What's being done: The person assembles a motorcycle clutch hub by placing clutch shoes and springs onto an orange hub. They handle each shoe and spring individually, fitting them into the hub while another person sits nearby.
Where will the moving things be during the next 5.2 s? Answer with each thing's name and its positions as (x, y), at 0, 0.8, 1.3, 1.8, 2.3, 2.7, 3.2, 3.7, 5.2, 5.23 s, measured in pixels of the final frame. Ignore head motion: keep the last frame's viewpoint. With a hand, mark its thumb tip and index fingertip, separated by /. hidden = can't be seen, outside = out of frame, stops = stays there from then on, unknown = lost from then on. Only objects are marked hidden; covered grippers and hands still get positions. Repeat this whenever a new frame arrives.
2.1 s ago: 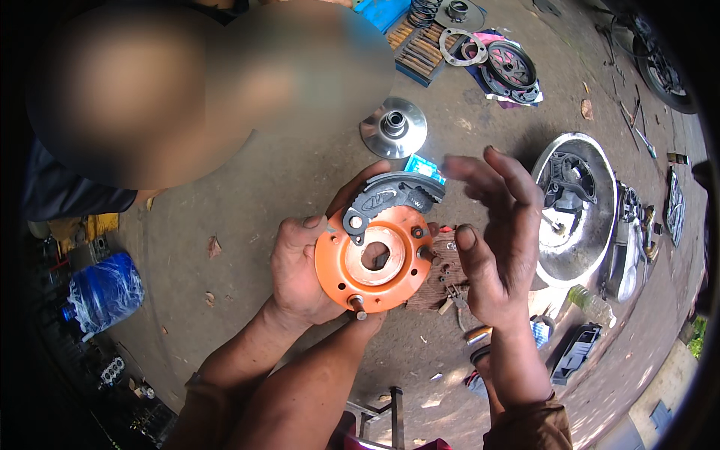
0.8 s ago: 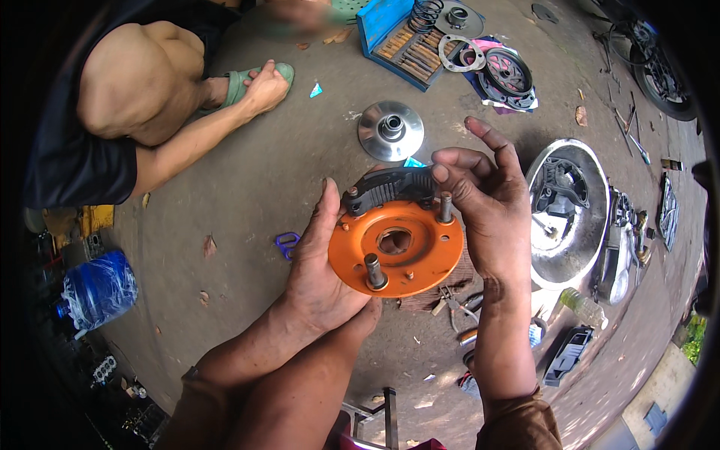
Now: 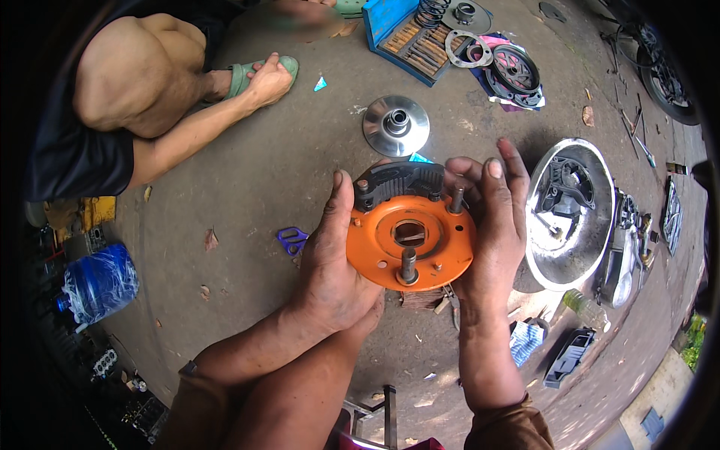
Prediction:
orange clutch hub plate: (409, 240) (400, 250) (375, 239) (385, 221) (390, 220) (391, 223) (398, 237) (383, 235) (351, 243) (349, 239)
dark curved clutch shoe: (399, 179) (397, 188) (345, 199) (349, 189) (350, 194) (351, 196) (366, 207) (359, 211) (309, 223) (305, 221)
left hand: (330, 176)/(404, 177) (329, 184)/(399, 184) (317, 187)/(355, 176) (320, 182)/(365, 175) (323, 185)/(364, 176) (323, 188)/(369, 180) (337, 197)/(388, 191) (331, 200)/(385, 195) (284, 206)/(326, 192) (281, 205)/(321, 190)
right hand: (490, 164)/(496, 143) (485, 180)/(511, 153) (477, 271)/(494, 253) (433, 285)/(461, 266) (439, 286)/(465, 267) (460, 268)/(486, 251) (484, 238)/(512, 198) (483, 211)/(503, 163) (475, 229)/(484, 212) (469, 223)/(479, 208)

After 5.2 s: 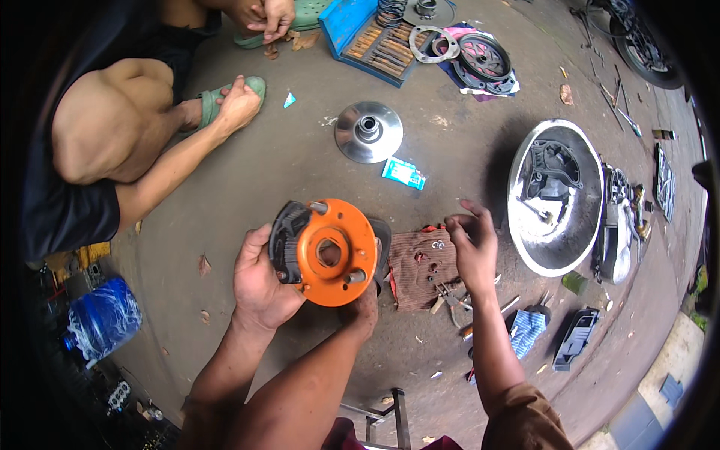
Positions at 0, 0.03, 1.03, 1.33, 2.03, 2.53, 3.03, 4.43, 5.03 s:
orange clutch hub plate: (331, 253) (328, 249) (338, 239) (338, 238) (340, 237) (342, 236) (347, 228) (364, 243) (376, 269)
dark curved clutch shoe: (287, 238) (283, 237) (292, 230) (293, 230) (296, 229) (297, 229) (301, 234) (332, 260) (330, 254)
blue grease sachet: (404, 173) (404, 173) (398, 172) (389, 174) (394, 176) (395, 174) (389, 173) stops
left hand: (262, 225)/(299, 206) (259, 224)/(294, 205) (269, 215)/(317, 188) (272, 214)/(319, 187) unknown
right hand: (458, 222)/(467, 203) (452, 216)/(462, 200) (414, 180)/(419, 171) (405, 181)/(409, 172) (409, 181)/(414, 170) (411, 179)/(422, 168) (424, 243)/(413, 207) (415, 259)/(385, 222) (384, 254)/(387, 162)

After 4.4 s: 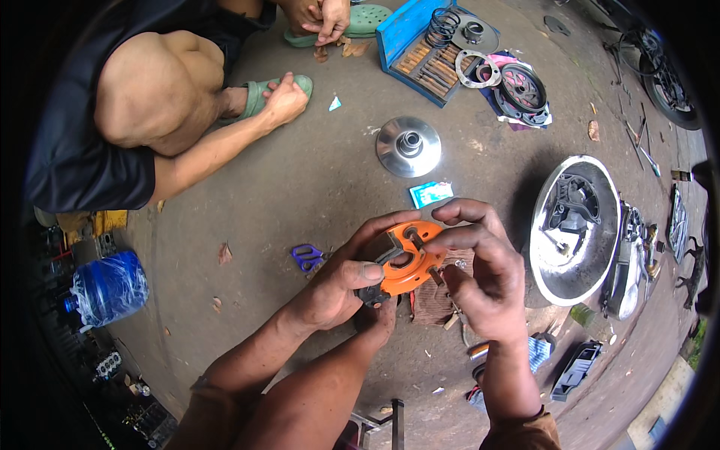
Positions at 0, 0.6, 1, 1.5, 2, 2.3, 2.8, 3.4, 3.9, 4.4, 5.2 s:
orange clutch hub plate: (405, 258) (411, 284) (410, 271) (407, 269) (414, 276) (412, 276) (412, 275) (413, 294) (410, 292) (406, 273) (388, 271)
dark curved clutch shoe: (372, 270) (369, 264) (388, 231) (383, 223) (390, 235) (387, 233) (392, 236) (374, 307) (403, 297) (417, 288) (400, 284)
left hand: (376, 273)/(410, 216) (365, 231)/(413, 235) (383, 223)/(392, 218) (365, 216)/(380, 217) (393, 232)/(395, 230) (373, 230)/(385, 230) (380, 233)/(385, 232) (390, 281)/(445, 252) (408, 262)/(439, 243) (425, 312)/(429, 230) (396, 306)/(403, 230)
right hand: (449, 277)/(429, 240) (421, 270)/(439, 186) (431, 252)/(475, 192) (436, 251)/(497, 202) (440, 257)/(493, 203) (440, 257)/(495, 204) (440, 253)/(501, 198) (434, 280)/(444, 238) (460, 292)/(447, 267) (436, 285)/(436, 251) (447, 279)/(440, 268)

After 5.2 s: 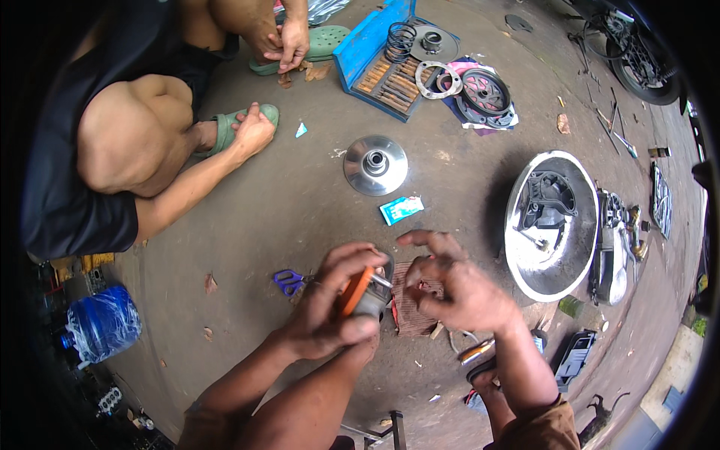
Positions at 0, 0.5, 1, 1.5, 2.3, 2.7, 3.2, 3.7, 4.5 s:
orange clutch hub plate: (359, 291) (312, 270) (303, 258) (320, 279) (386, 282) (391, 292) (377, 290) (349, 276) (320, 245)
dark curved clutch shoe: (371, 303) (271, 263) (263, 252) (282, 269) (353, 275) (360, 288) (342, 287) (313, 271) (281, 241)
left hand: (369, 325)/(370, 250) (256, 233)/(311, 215) (244, 226)/(296, 203) (265, 242)/(323, 225) (343, 240)/(399, 230) (355, 257)/(408, 242) (329, 255)/(388, 238) (295, 243)/(353, 223) (264, 214)/(318, 196)
right hand: (420, 292)/(412, 282) (461, 178)/(461, 167) (456, 146)/(460, 133) (446, 310)/(458, 296) (439, 300)/(458, 290) (460, 295)/(498, 258) (443, 297)/(462, 278) (455, 301)/(472, 278) (461, 129)/(479, 109)

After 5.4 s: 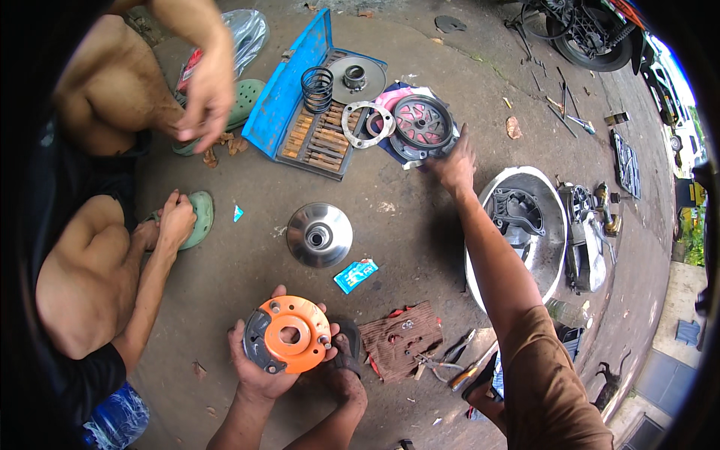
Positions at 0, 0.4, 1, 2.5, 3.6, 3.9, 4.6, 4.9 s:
orange clutch hub plate: (290, 334) (294, 334) (322, 345) (371, 428) (374, 428) (372, 420) (334, 402) (332, 393)
dark curved clutch shoe: (255, 339) (258, 338) (282, 346) (336, 415) (340, 415) (336, 407) (294, 399) (290, 390)
dark curved clutch shoe: hidden hidden (453, 308) (432, 429) (417, 415) (418, 390) (355, 368) (352, 354)
left hand: (233, 318)/(281, 285) (235, 314)/(285, 284) (254, 316)/(316, 286) (325, 378)/(397, 398) (332, 379)/(391, 396) (324, 377)/(387, 377) (276, 371)/(345, 352) (273, 364)/(324, 338)
right hand: (426, 161)/(468, 124) (436, 162)/(481, 125) (435, 365)/(522, 227) outside/(418, 393) (452, 430)/(414, 398) (425, 424)/(481, 331) (443, 351)/(452, 334) (424, 337)/(428, 327)

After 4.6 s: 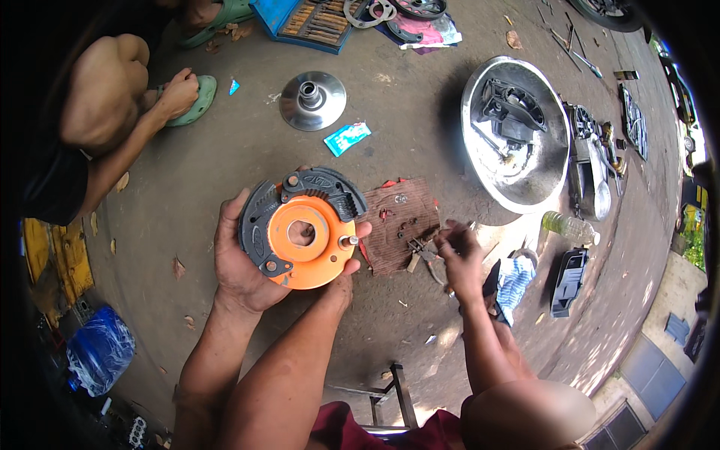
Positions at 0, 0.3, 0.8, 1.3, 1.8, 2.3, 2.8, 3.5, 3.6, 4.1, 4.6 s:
orange clutch hub plate: (304, 236) (306, 244) (309, 240) (304, 242) (303, 245) (307, 244) (320, 247) (326, 253) (328, 255) (322, 247) (319, 239)
dark curved clutch shoe: (255, 226) (257, 234) (260, 232) (255, 234) (255, 235) (259, 236) (270, 244) (279, 245) (282, 247) (268, 240) (258, 238)
dark curved clutch shoe: (333, 187) (334, 192) (336, 185) (329, 186) (329, 190) (333, 190) (349, 189) (360, 193) (362, 197) (357, 185) (343, 169)
left hand: (241, 183)/(324, 165) (242, 195)/(304, 172) (237, 195)/(299, 167) (240, 194)/(306, 165) (238, 200)/(307, 170) (244, 198)/(310, 172) (246, 200)/(322, 167) (255, 200)/(346, 173) (258, 206)/(348, 178) (244, 196)/(339, 163) (222, 196)/(313, 147)
right hand: (440, 234)/(450, 219) (419, 228)/(423, 217) (413, 225)/(417, 215) (411, 226)/(418, 220) (419, 237)/(424, 227) (426, 236)/(434, 230) (378, 253)/(380, 230) (398, 267)/(383, 243) (401, 270)/(383, 249) (422, 255)/(413, 195) (322, 286)/(455, 167)

